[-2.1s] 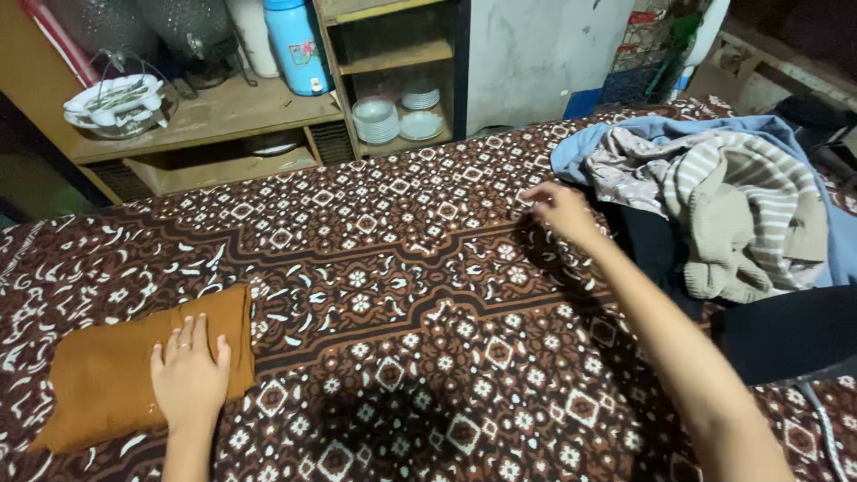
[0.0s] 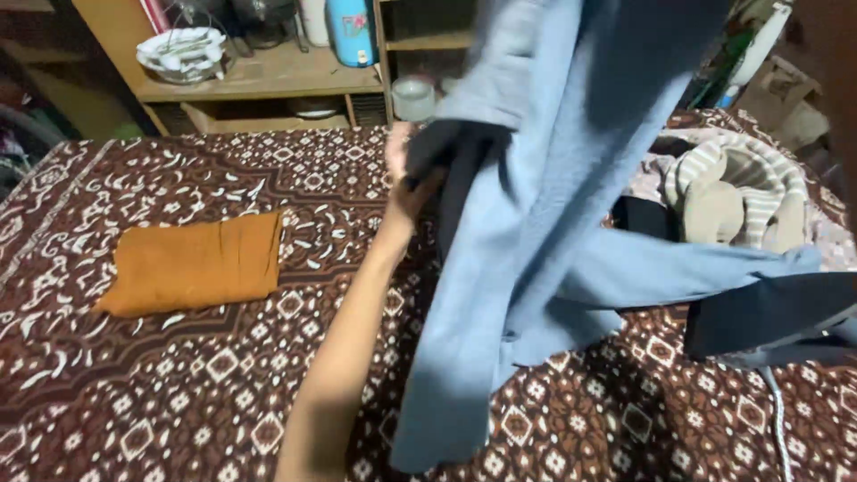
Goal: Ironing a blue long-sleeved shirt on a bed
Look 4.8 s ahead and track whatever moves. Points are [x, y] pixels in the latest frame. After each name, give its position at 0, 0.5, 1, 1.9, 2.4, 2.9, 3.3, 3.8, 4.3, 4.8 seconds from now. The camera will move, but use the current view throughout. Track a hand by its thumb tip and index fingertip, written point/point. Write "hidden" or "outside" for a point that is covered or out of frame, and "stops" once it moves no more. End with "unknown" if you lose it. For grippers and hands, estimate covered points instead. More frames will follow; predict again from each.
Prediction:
blue long-sleeved shirt: [536, 214] [528, 238] [599, 234] [506, 222] [457, 222] [465, 269] [450, 315] [452, 319] [451, 330] [452, 333]
left hand: [447, 179]/[414, 135] [290, 145]/[302, 111] [472, 343]/[495, 317] [300, 139]/[291, 133] [150, 97]/[134, 94] [276, 67]/[278, 57] [340, 195]/[337, 190] [392, 231]/[392, 223] [394, 235]/[391, 230] [377, 213]/[373, 207]

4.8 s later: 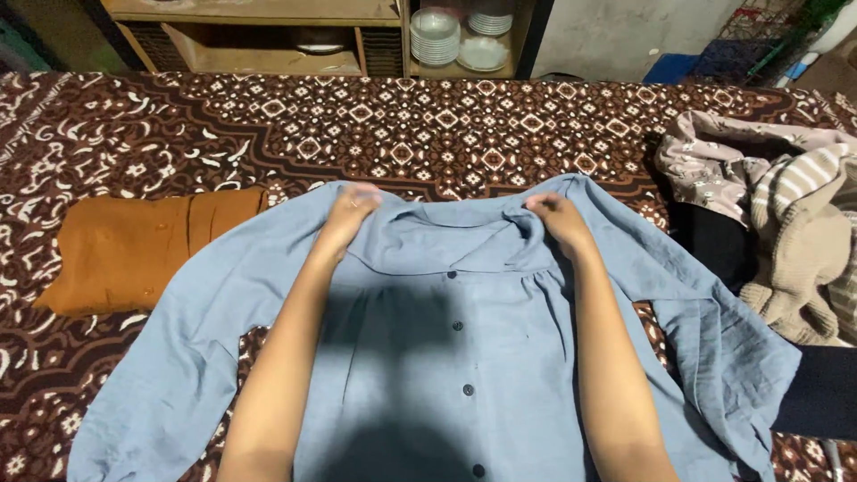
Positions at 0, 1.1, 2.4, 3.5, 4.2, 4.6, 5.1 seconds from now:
blue long-sleeved shirt: [458, 341] [462, 338] [450, 294] [445, 289] [443, 266] stops
left hand: [381, 197]/[378, 188] [382, 201]/[374, 189] [287, 97]/[290, 102] [342, 218]/[346, 193] [408, 107]/[408, 113] [433, 108]/[422, 83] [407, 102]/[392, 96]
right hand: [525, 201]/[525, 199] [517, 186]/[513, 169] [579, 107]/[553, 98] [531, 220]/[521, 218] [442, 331]/[429, 303] [441, 327]/[428, 299] [444, 324]/[431, 296]

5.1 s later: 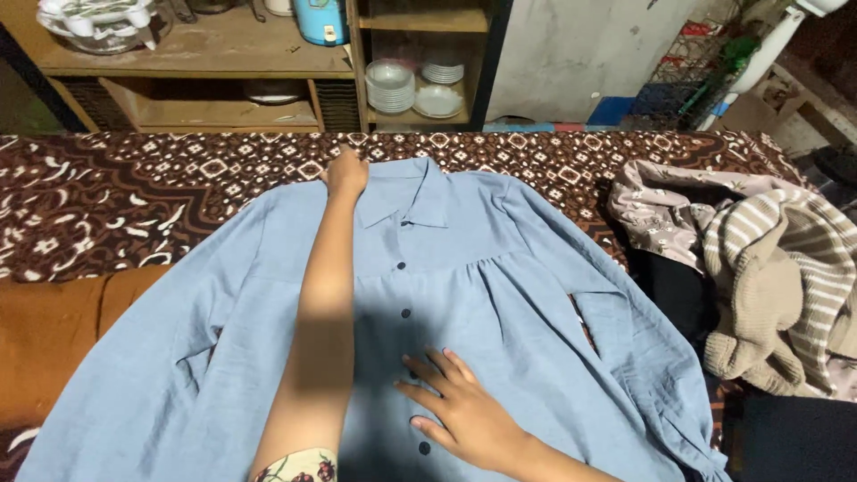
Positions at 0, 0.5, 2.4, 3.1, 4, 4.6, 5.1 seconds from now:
blue long-sleeved shirt: [408, 335] [410, 337] hidden [418, 382] [417, 381] [418, 392] [412, 406]
left hand: [365, 160]/[350, 155] [430, 187]/[418, 167] unknown
right hand: [412, 420]/[396, 386] [412, 414]/[398, 381] [588, 384]/[588, 350] [698, 459]/[697, 449] outside outside outside

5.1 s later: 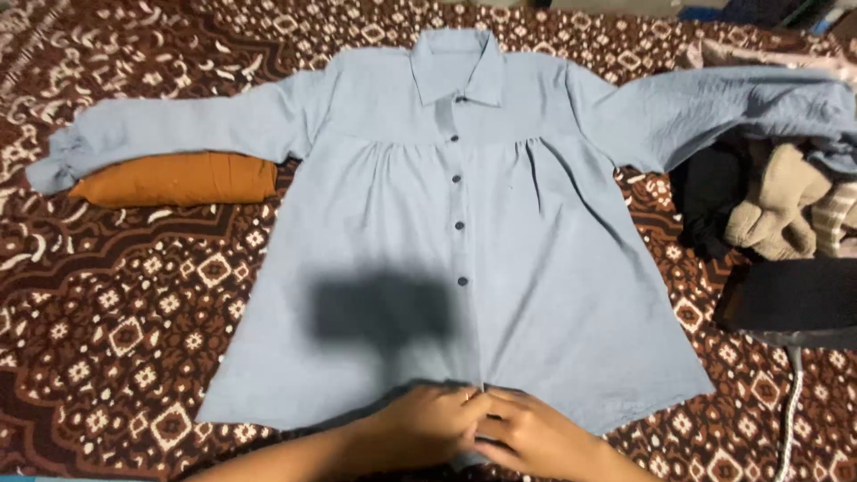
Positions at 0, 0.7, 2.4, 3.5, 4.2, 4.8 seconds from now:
grey corded clothes iron: [790, 300] [790, 300] [763, 315] [553, 213] [552, 229] [545, 219]
left hand: [472, 419]/[465, 422] [278, 311]/[276, 311] [467, 325]/[476, 280] [476, 378]/[505, 342] [477, 376]/[506, 338] [477, 374]/[501, 336]
right hand: [471, 442]/[468, 423] [667, 331]/[684, 332] [771, 304]/[797, 319] [539, 198]/[565, 197] [562, 222]/[555, 217] [560, 207]/[561, 197]

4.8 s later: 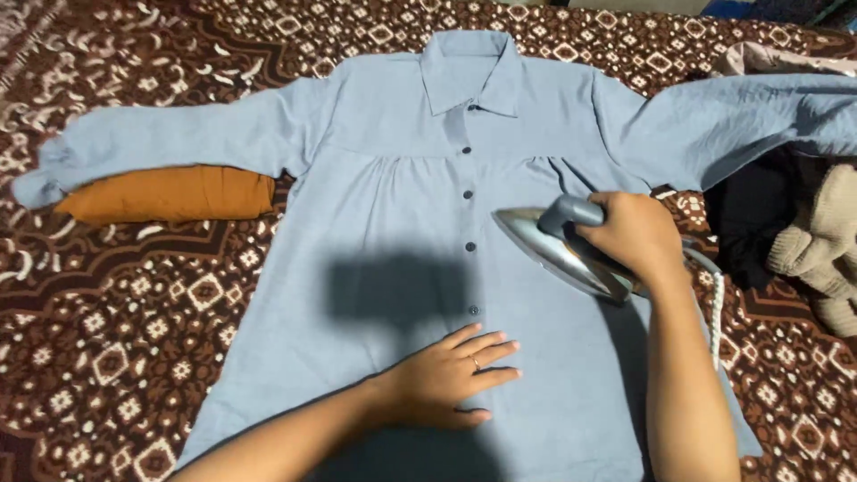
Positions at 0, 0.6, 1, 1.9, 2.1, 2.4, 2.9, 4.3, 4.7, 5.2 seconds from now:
grey corded clothes iron: [569, 248] [574, 255] [559, 231] [578, 288] [578, 253] [585, 288] [587, 300] [580, 332] [581, 335] [584, 317]
right hand: [584, 230]/[585, 218] [583, 245]/[583, 229] [563, 210]/[576, 202] [592, 284]/[582, 264] [594, 237]/[601, 221] [595, 284]/[594, 264] [596, 300]/[598, 279] [603, 353]/[612, 343] [616, 364]/[634, 355] [599, 337]/[622, 328]

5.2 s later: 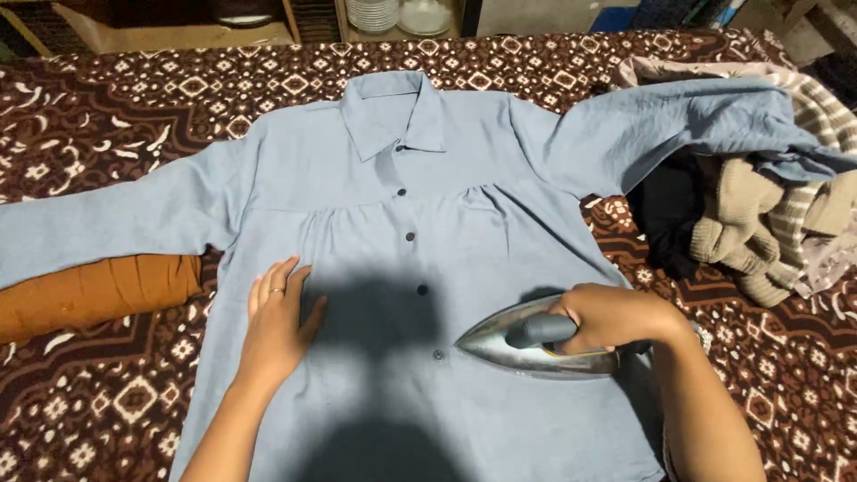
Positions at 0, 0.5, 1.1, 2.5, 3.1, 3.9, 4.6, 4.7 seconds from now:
grey corded clothes iron: [538, 337] [552, 304] [551, 277] [535, 325] [547, 357] [503, 308] [515, 357] [486, 318]
left hand: [325, 305]/[309, 273] [324, 305]/[309, 274] [324, 301]/[309, 271] outside/[515, 459] [461, 445]/[470, 437] [453, 444]/[465, 448] [467, 452]/[459, 459] [464, 454]/[459, 458]
right hand: [555, 355]/[574, 341] [552, 289]/[555, 273] [562, 259]/[573, 244] [550, 317]/[542, 289] [567, 352]/[542, 332] [518, 291]/[529, 286] [519, 323]/[525, 330] [489, 279]/[497, 285]

